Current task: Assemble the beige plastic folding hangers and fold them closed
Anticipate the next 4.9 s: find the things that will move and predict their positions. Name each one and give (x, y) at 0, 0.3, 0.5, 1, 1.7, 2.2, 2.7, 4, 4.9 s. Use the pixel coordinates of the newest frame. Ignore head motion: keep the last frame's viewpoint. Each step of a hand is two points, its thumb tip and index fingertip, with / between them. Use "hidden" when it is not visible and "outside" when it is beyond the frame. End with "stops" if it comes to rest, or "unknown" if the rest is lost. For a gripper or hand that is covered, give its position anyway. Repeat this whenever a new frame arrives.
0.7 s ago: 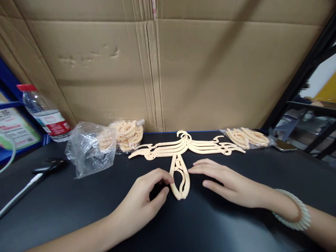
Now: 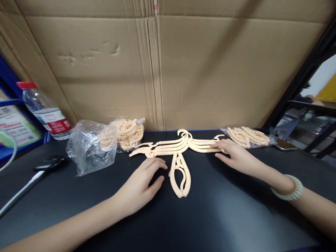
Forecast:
beige plastic folding hanger: (187, 146) (187, 145) (187, 145) (189, 145) (197, 128) (194, 130) (185, 141) (186, 143) (189, 181)
left hand: (161, 176)/(168, 172) (161, 177)/(169, 173) (161, 178)/(169, 173) (163, 178)/(171, 173) (156, 161)/(148, 147) (159, 163)/(149, 149) (163, 178)/(164, 149) (160, 160)/(162, 155) (164, 162)/(159, 165)
right hand: (217, 153)/(209, 150) (214, 153)/(209, 151) (213, 153)/(209, 151) (212, 153)/(212, 155) (217, 143)/(217, 142) (216, 146)/(214, 144) (211, 154)/(209, 154) (217, 148)/(215, 148) (215, 150)/(212, 145)

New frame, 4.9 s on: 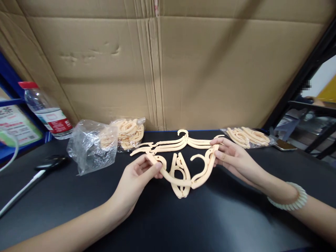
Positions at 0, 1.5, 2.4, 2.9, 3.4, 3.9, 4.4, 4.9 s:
beige plastic folding hanger: (180, 175) (180, 175) (180, 175) (180, 175) (180, 175) (175, 174) (172, 175) (171, 176)
beige plastic folding hanger: (188, 181) (188, 182) (189, 191) (190, 194) (201, 166) (195, 168) (191, 169) (191, 169)
left hand: (163, 162)/(159, 165) (179, 184)/(183, 165) (182, 182)/(180, 180) (183, 184)/(180, 178) (175, 182)/(177, 175) (172, 202)/(185, 197) (167, 184)/(176, 182) (161, 172)/(166, 172)
right hand: (215, 150)/(211, 145) (206, 194)/(188, 179) (204, 209)/(200, 206) (205, 212)/(196, 209) (206, 170)/(217, 179) (207, 187)/(195, 180) (212, 159)/(204, 152) (213, 150)/(212, 152)

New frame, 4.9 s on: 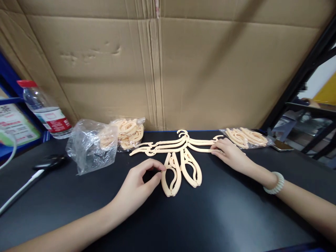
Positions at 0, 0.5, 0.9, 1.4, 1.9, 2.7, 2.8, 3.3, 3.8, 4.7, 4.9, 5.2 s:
beige plastic folding hanger: (186, 143) (193, 128) (194, 128) (187, 135) (184, 142) (181, 140) (181, 140) (184, 163) (187, 180) (186, 182) (186, 185) (184, 187)
left hand: (161, 171)/(166, 171) (159, 167)/(160, 167) (157, 163)/(151, 150) (157, 161)/(148, 144) (162, 164)/(163, 157) (161, 162)/(160, 172) (161, 162)/(159, 172) (160, 161)/(155, 153) (170, 168)/(167, 165) (176, 176)/(175, 169) (176, 177)/(175, 172) (176, 178)/(174, 173)
right hand: (212, 151)/(211, 152) (217, 142)/(218, 143) (217, 144)/(214, 142) (216, 147)/(212, 145) (214, 149)/(208, 147) (217, 150)/(209, 145) (216, 150)/(210, 141) (216, 149)/(210, 143) (209, 170)/(202, 163) (220, 233)/(189, 183) (219, 232)/(192, 194) (216, 231)/(198, 205)

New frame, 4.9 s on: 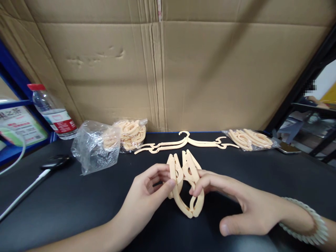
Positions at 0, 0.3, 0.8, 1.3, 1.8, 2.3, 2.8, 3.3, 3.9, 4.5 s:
beige plastic folding hanger: (188, 188) (185, 190) (187, 193) (188, 194) (212, 166) (207, 165) (209, 169) stops
beige plastic folding hanger: (187, 141) (187, 141) (187, 141) (187, 141) (187, 141) (187, 141) (187, 141) (187, 142) (194, 125) (195, 127)
left hand: (178, 179)/(177, 174) (178, 180)/(176, 174) (180, 182)/(179, 177) (181, 184)/(182, 175) (175, 183)/(180, 179) (171, 181)/(177, 178) (161, 166)/(162, 164) (160, 168)/(161, 165) (160, 167)/(161, 163) (154, 162)/(144, 142)
right hand: (221, 237)/(194, 197) (219, 236)/(200, 209) (219, 240)/(202, 210) (220, 226)/(191, 192) (211, 163)/(208, 163) (213, 158)/(209, 158) (220, 149)/(215, 144) (216, 150)/(215, 151) (224, 139)/(224, 139) (224, 142)/(221, 141)

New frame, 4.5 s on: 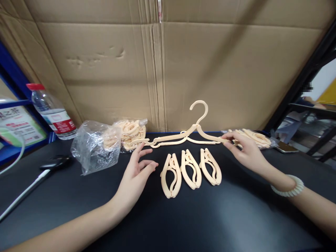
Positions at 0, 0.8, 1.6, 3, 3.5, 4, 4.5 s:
beige plastic folding hanger: (196, 127) (186, 131) (184, 141) (187, 185) (188, 182) (186, 183) (181, 188)
left hand: (155, 161)/(145, 142) (159, 162)/(154, 145) (159, 158)/(158, 168) (172, 168)/(168, 178) (180, 181)/(181, 176) (178, 177)/(177, 175) (175, 173)/(173, 172)
right hand: (223, 142)/(221, 141) (220, 147)/(215, 143) (229, 147)/(216, 145) (212, 177)/(206, 171) (212, 206)/(190, 175) (211, 212)/(190, 188) (212, 210)/(209, 202)

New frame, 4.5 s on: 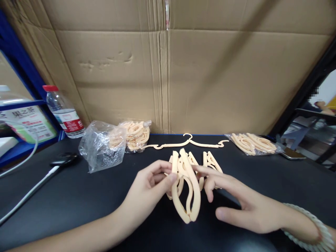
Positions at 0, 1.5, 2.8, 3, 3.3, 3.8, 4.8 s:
beige plastic folding hanger: (185, 188) (159, 168) (162, 164) stops
beige plastic folding hanger: (190, 141) (190, 141) (196, 142) (196, 142) (199, 137) (196, 137) (187, 148)
left hand: (179, 174)/(176, 173) (179, 209)/(187, 178) (172, 196)/(185, 194) (172, 197)/(185, 195) (168, 189)/(181, 189) (158, 158)/(155, 150) (172, 171)/(173, 156)
right hand: (215, 212)/(212, 205) (203, 205)/(188, 170) (217, 150)/(213, 150) (218, 149)/(216, 151) (223, 145)/(221, 147) (225, 144)/(223, 145) (221, 151)/(216, 149)

